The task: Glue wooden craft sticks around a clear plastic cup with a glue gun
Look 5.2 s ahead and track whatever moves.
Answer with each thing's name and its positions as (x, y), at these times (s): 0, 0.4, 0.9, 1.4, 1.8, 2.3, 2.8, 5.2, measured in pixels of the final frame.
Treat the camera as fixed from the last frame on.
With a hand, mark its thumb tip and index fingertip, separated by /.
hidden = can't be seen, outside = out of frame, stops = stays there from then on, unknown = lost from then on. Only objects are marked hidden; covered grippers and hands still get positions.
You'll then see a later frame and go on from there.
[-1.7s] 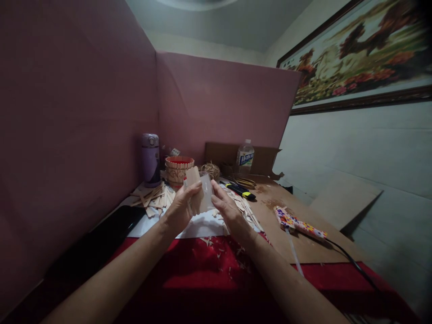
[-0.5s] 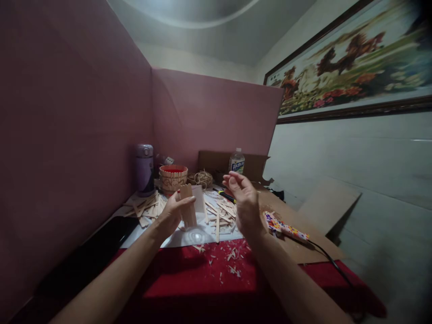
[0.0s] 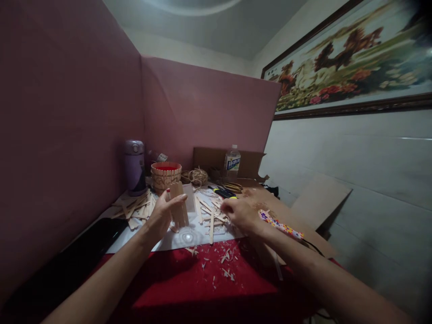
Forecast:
clear plastic cup with craft sticks glued on: (182, 202) (182, 202) (179, 201) (182, 204) (185, 204) (188, 205) (189, 204) (192, 208)
floral patterned glue gun: (278, 226) (278, 226) (278, 226) (278, 226) (278, 226) (277, 226) (276, 216) (225, 227)
left hand: (187, 195)/(183, 189) (187, 193)/(184, 189) (182, 191)/(180, 188) (186, 194)/(183, 191) (188, 194)/(188, 192) (195, 201)/(192, 194) (194, 199)/(192, 195) (193, 197)/(201, 202)
right hand: (224, 210)/(223, 214) (217, 217)/(214, 223) (218, 218)/(209, 200) (217, 199)/(224, 208) (223, 207)/(221, 209) (285, 230)/(273, 224) (282, 224)/(273, 213) (215, 244)/(233, 250)

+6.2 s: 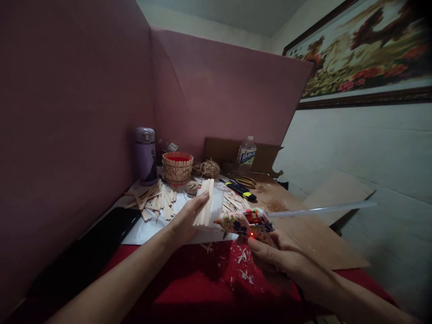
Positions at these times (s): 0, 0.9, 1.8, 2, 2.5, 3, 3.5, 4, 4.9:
clear plastic cup with craft sticks glued on: (209, 203) (208, 204) (208, 205) (209, 205) (210, 206) (211, 208) (212, 210) (213, 212) (214, 214)
floral patterned glue gun: (248, 224) (245, 227) (244, 224) (245, 223) (246, 221) (248, 220) (250, 218) (253, 214) (254, 210)
left hand: (210, 193)/(216, 196) (212, 193)/(222, 200) (212, 194)/(222, 200) (213, 194)/(225, 200) (213, 194)/(224, 201) (214, 197)/(226, 204) (214, 198)/(223, 200) (215, 198)/(223, 201) (215, 199)/(224, 205)
right hand: (246, 239)/(268, 260) (240, 245)/(260, 260) (238, 242)/(259, 260) (237, 241)/(259, 257) (237, 242)/(258, 257) (240, 236)/(261, 253) (242, 234)/(264, 252) (244, 231)/(262, 248) (249, 225)/(268, 248)

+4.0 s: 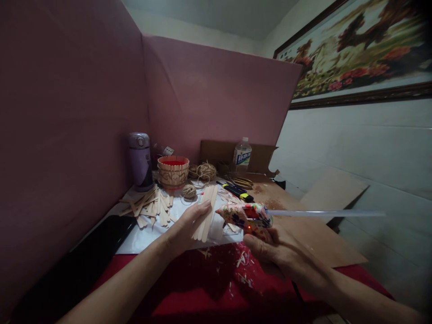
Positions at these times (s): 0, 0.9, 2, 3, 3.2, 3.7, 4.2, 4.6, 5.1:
clear plastic cup with craft sticks glued on: (210, 216) (211, 218) (213, 220) (213, 221) stops
floral patterned glue gun: (249, 217) (251, 212) (254, 207) (255, 206) (255, 206) (257, 206) (258, 206) (258, 203) (257, 201)
left hand: (211, 202)/(220, 204) (211, 203)/(222, 209) (214, 206)/(224, 211) (216, 207)/(225, 209) (216, 206)/(227, 210) (216, 206)/(228, 208) (218, 207)/(228, 204) (217, 208)/(226, 207) (218, 207)/(225, 207)
right hand: (241, 235)/(260, 251) (245, 229)/(266, 252) (247, 223)/(269, 249) (248, 221)/(269, 244) (248, 221)/(271, 244) (250, 220)/(271, 243) (251, 220)/(272, 239) (253, 214)/(269, 236) (258, 211)/(256, 227)

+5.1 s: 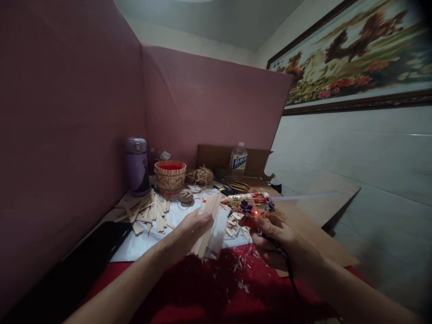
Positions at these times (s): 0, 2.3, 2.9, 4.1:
clear plastic cup with craft sticks glued on: (211, 229) (198, 210) (200, 213) (208, 220)
floral patterned glue gun: (252, 205) (281, 228) stops
wooden craft stick: hidden (226, 218) (222, 206) (217, 222)
left hand: (214, 212)/(222, 212) (197, 200)/(203, 198) (200, 201)/(211, 205) (209, 207)/(218, 210)
right hand: (253, 215)/(252, 231) (220, 209)/(224, 210) (223, 192)/(223, 184) (221, 194)/(222, 194)

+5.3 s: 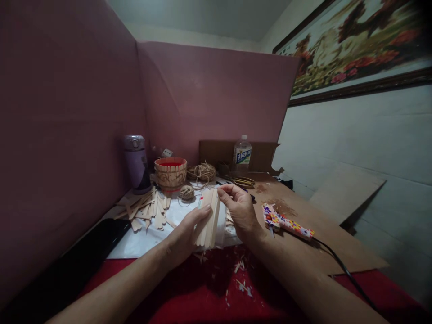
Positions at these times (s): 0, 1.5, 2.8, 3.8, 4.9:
clear plastic cup with craft sticks glued on: (211, 220) (202, 209) (200, 208) (194, 204) (208, 226)
wooden craft stick: (215, 219) (204, 208) (204, 207) (200, 202) (212, 227)
left hand: (213, 205)/(221, 211) (199, 198)/(210, 199) (200, 197)/(208, 197) (199, 195)/(199, 187) (216, 212)/(213, 198)
right hand: (217, 188)/(218, 190) (210, 212)/(204, 197) (206, 219)/(201, 200) (205, 225)/(200, 209) (214, 201)/(216, 208)

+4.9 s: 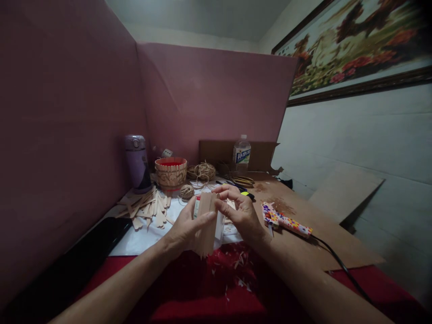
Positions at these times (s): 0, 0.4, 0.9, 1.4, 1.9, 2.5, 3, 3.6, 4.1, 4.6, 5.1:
clear plastic cup with craft sticks glued on: (208, 223) (207, 217) (201, 210) (177, 191) (190, 202) stops
wooden craft stick: (212, 224) (211, 218) (207, 210) (185, 190) (196, 204) (197, 204) (196, 205) (196, 204) (194, 204) (194, 205) hidden
left hand: (215, 209)/(213, 196) (211, 204)/(210, 194) (205, 198)/(204, 190) (185, 188)/(169, 171) (196, 204)/(180, 180) (197, 206)/(182, 181) (189, 203)/(178, 178) (198, 203)/(182, 178) (195, 206)/(182, 180) (199, 209)/(192, 191) (191, 206)/(189, 190)
right hand: (214, 199)/(216, 206) (221, 198)/(215, 193) (217, 215)/(204, 204) (228, 196)/(221, 188) (229, 194)/(223, 192) (226, 196)/(220, 195) stops

